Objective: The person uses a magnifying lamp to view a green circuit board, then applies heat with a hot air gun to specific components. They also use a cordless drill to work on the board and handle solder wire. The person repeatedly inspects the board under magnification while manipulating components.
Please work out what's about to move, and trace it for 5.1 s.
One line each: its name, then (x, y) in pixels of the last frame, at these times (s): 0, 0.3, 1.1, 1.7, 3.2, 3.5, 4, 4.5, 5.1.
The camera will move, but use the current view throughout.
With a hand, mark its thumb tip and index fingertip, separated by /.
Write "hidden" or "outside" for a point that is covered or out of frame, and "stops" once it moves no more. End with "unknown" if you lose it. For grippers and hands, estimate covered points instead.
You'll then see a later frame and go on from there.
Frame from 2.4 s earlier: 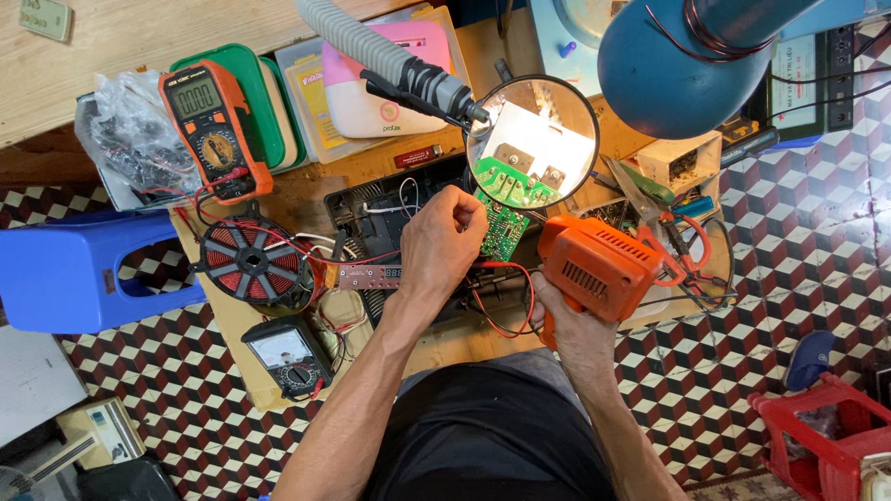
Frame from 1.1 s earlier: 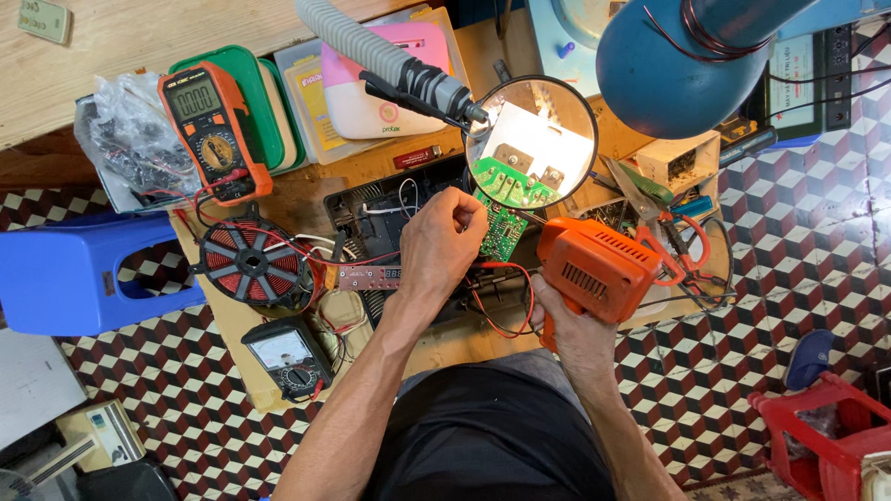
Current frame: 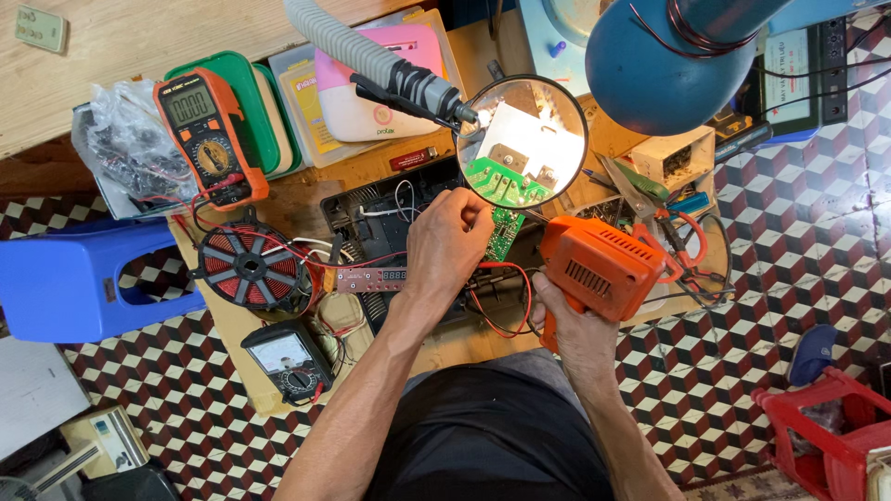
orange soldering gun: (599, 270) (600, 271) (632, 288) (622, 276) (603, 270) stops
blue solder wire spool: hidden hidden (452, 292) (463, 251) (480, 240) stops
left hand: (487, 211)/(477, 217) (486, 209)/(476, 217) (431, 264)/(469, 265) (465, 216)/(458, 221) (481, 211)/(472, 221) (482, 210)/(473, 220) stops
right hand: (539, 282)/(544, 273) (540, 282)/(547, 274) (568, 297)/(574, 283) (558, 287)/(564, 269) (542, 282)/(545, 274) stops

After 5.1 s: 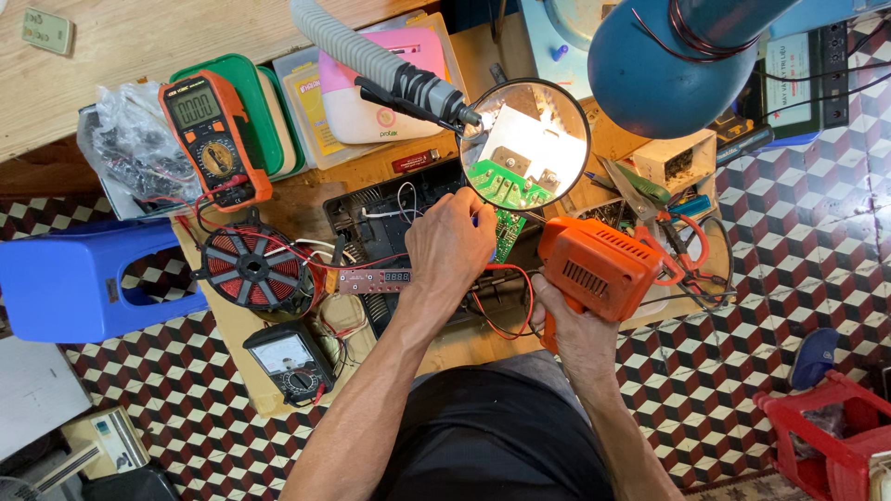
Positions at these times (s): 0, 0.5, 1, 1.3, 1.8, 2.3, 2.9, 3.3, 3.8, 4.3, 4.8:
orange soldering gun: (597, 271) (597, 271) (604, 271) (600, 271) (597, 271) (596, 272) (602, 270) (604, 269) (633, 281) stops
blue solder wire spool: (483, 239) (485, 242) (475, 239) (473, 236) (468, 230) (462, 232) (463, 234) (462, 239) (457, 251) (450, 261) (461, 256)
left hand: (487, 206)/(474, 218) (486, 204)/(475, 216) (474, 210)/(462, 213) (474, 206)/(462, 211) (468, 201)/(456, 208) (460, 202)/(451, 208) (461, 205)/(452, 211) (464, 209)/(452, 214) (453, 216)/(457, 222) (454, 225)/(450, 228) (461, 219)/(464, 226)
right hand: (539, 283)/(542, 273) (538, 281)/(540, 272) (543, 283)/(547, 272) (540, 283)/(544, 272) (539, 284)/(542, 274) (536, 285)/(540, 275) (541, 283)/(544, 276) (542, 281)/(547, 272) (570, 292)/(578, 276) (563, 292)/(572, 277) (565, 293)/(567, 279)

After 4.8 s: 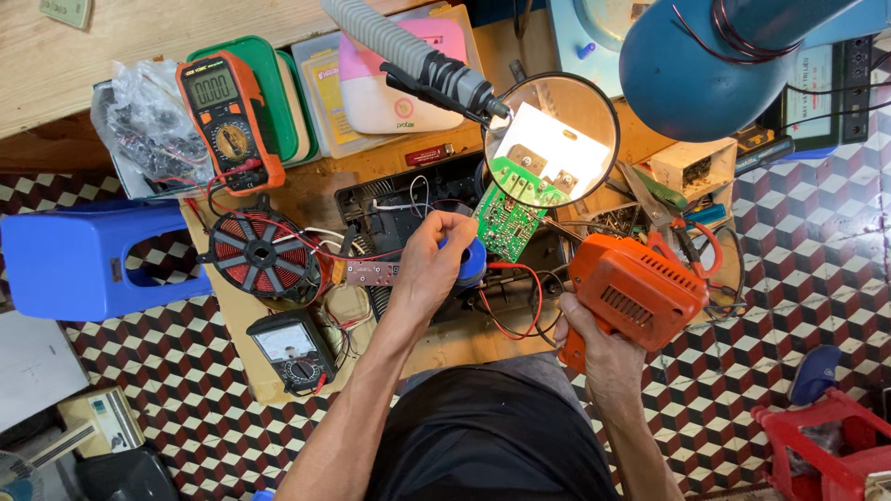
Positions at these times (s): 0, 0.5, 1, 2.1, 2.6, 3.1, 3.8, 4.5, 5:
orange soldering gun: (632, 292) (630, 294) (648, 309) (785, 319) (722, 245) (657, 237) (677, 243) stops
blue solder wire spool: (468, 259) (467, 257) (456, 271) (472, 305) (511, 316) (516, 297) (348, 121) (838, 137) outside
left hand: (470, 222)/(472, 230) (474, 219)/(467, 227) (462, 232)/(456, 239) (487, 272)/(480, 277) (532, 289)/(522, 289) (512, 283)/(507, 271) (334, 100)/(320, 91) (819, 232)/(778, 163) (576, 276)/(567, 256)
right hand: (570, 301)/(572, 288) (567, 303)/(570, 290) (582, 314)/(585, 304) (745, 324)/(793, 327) (718, 279)/(775, 268) (660, 273)/(703, 250) (716, 325)/(772, 318) (880, 146)/(871, 130) outside

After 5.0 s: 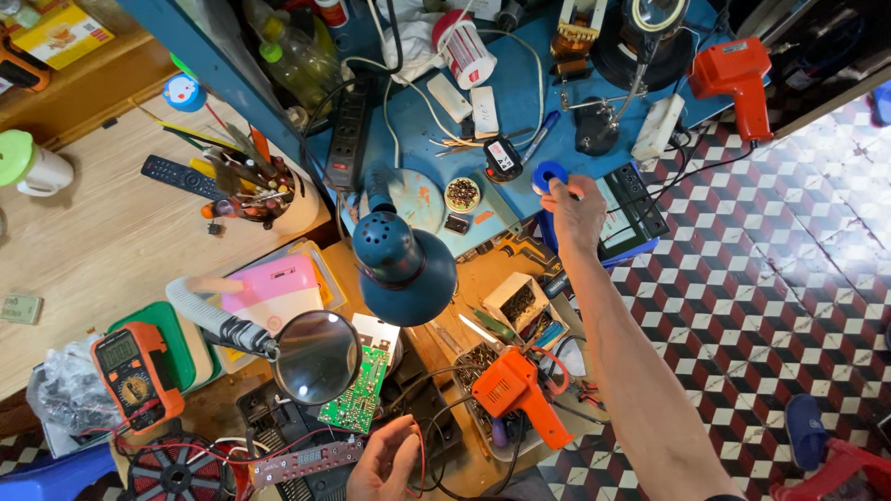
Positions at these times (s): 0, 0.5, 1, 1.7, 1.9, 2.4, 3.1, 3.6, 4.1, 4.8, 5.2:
small electronic component: hidden hidden (471, 241) (363, 452) (365, 468) (336, 489) (330, 428) (327, 430) (331, 431) hidden hidden
left hand: (414, 442)/(409, 421) (421, 436)/(415, 414) (409, 435)/(405, 414) (348, 451)/(378, 433) (342, 474)/(365, 457) (329, 475)/(341, 475) (323, 449)/(320, 424) (312, 447)/(314, 424) (316, 452)/(320, 431) (300, 404)/(299, 390) (308, 399)/(309, 389)
right hand: (555, 181)/(567, 178) (489, 217)/(482, 205) (485, 236)/(477, 225) (374, 462)/(378, 442) (365, 481)/(375, 464) outside/(336, 495) (343, 420)/(349, 399) (345, 419)/(347, 403) (348, 415)/(350, 408) (348, 378)/(351, 380) (346, 385)/(349, 384)

